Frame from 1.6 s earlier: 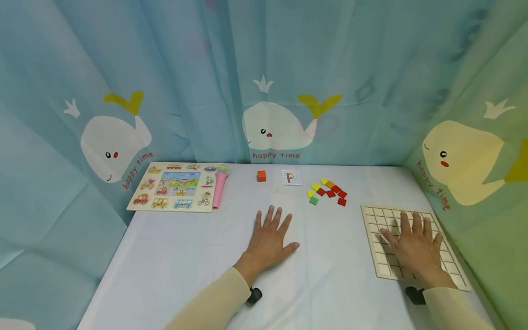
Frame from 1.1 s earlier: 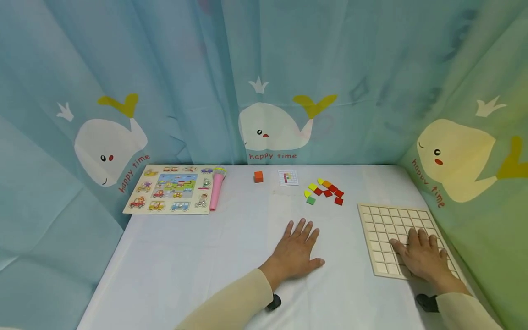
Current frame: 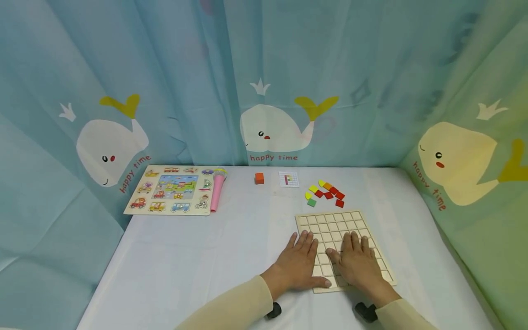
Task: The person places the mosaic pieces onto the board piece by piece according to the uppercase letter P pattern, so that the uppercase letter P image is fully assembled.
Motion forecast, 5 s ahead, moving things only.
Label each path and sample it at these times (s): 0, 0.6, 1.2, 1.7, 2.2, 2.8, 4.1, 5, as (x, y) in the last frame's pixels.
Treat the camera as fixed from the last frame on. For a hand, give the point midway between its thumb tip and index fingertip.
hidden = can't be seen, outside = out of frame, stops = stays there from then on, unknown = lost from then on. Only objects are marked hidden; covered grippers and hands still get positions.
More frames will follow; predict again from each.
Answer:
wooden grid board: (342, 249) (301, 244) (282, 240) (280, 236) stops
left hand: (334, 259) (288, 253) (266, 247) (259, 241) (255, 237) unknown
right hand: (349, 242) (321, 247) (321, 244) (320, 238) (317, 239) (317, 236) (324, 194) (326, 198)

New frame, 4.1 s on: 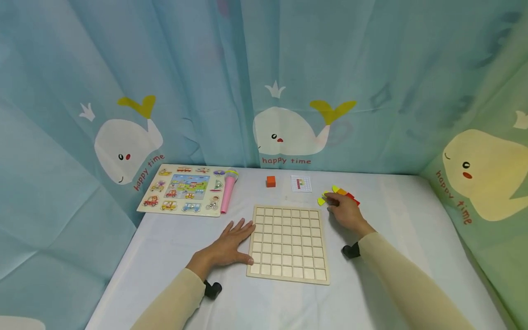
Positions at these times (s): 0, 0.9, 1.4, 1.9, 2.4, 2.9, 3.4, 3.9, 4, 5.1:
yellow square tile: (321, 202) (328, 206) (326, 206) (326, 208) (325, 207) (326, 202) (322, 204) (307, 215) (305, 216) (296, 220)
right hand: (337, 201) (339, 204) (337, 208) (338, 208) (335, 209) (336, 203) (331, 205) (317, 216) (316, 217) (308, 222)

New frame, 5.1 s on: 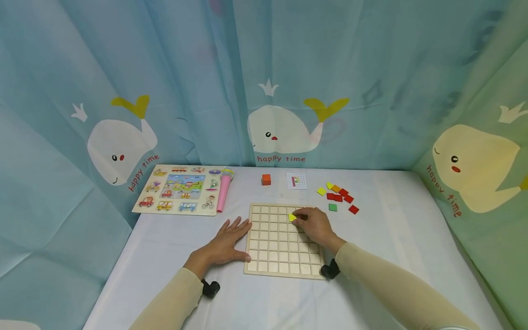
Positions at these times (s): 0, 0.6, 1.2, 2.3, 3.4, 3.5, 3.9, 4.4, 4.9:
orange square tile: (336, 188) (336, 188) (336, 188) hidden (338, 186) (339, 184) (339, 182) (327, 186) (314, 193)
right hand: (303, 219) (302, 219) (323, 201) (345, 185) (350, 186) (351, 185) (351, 182) (340, 186) (325, 192)

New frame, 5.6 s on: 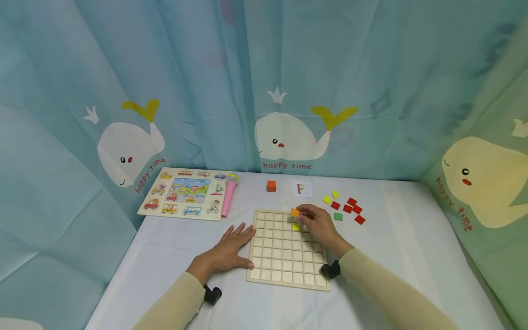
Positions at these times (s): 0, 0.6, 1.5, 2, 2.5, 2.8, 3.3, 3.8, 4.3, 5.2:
orange square tile: (295, 213) (288, 222) stops
right hand: (307, 213) (299, 223) (298, 226) (298, 226) (303, 218) (322, 209) (362, 211) (371, 220) (371, 222) (373, 217)

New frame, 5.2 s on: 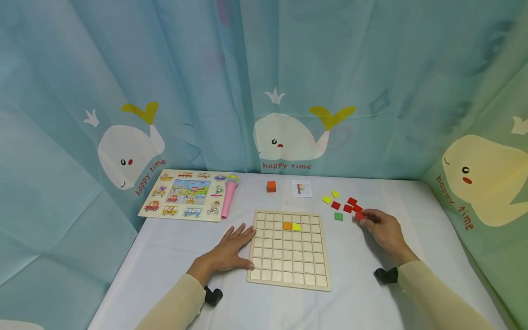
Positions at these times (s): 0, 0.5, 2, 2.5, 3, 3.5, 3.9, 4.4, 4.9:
red square tile: (360, 215) (347, 211) (280, 222) stops
right hand: (373, 216) (360, 211) (291, 222) (289, 225) (289, 226) (289, 224) (293, 217) (321, 204) (356, 196)

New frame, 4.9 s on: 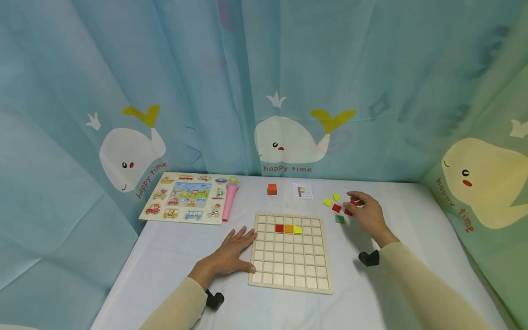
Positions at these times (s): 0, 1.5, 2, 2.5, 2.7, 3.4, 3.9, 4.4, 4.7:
red square tile: hidden (360, 209) (357, 206) (343, 205) (337, 206) (311, 215) (290, 223) (280, 234) (279, 237)
right hand: (357, 198) (373, 211) (371, 206) (357, 205) (350, 205) (323, 214) (303, 224) (292, 235) (291, 237)

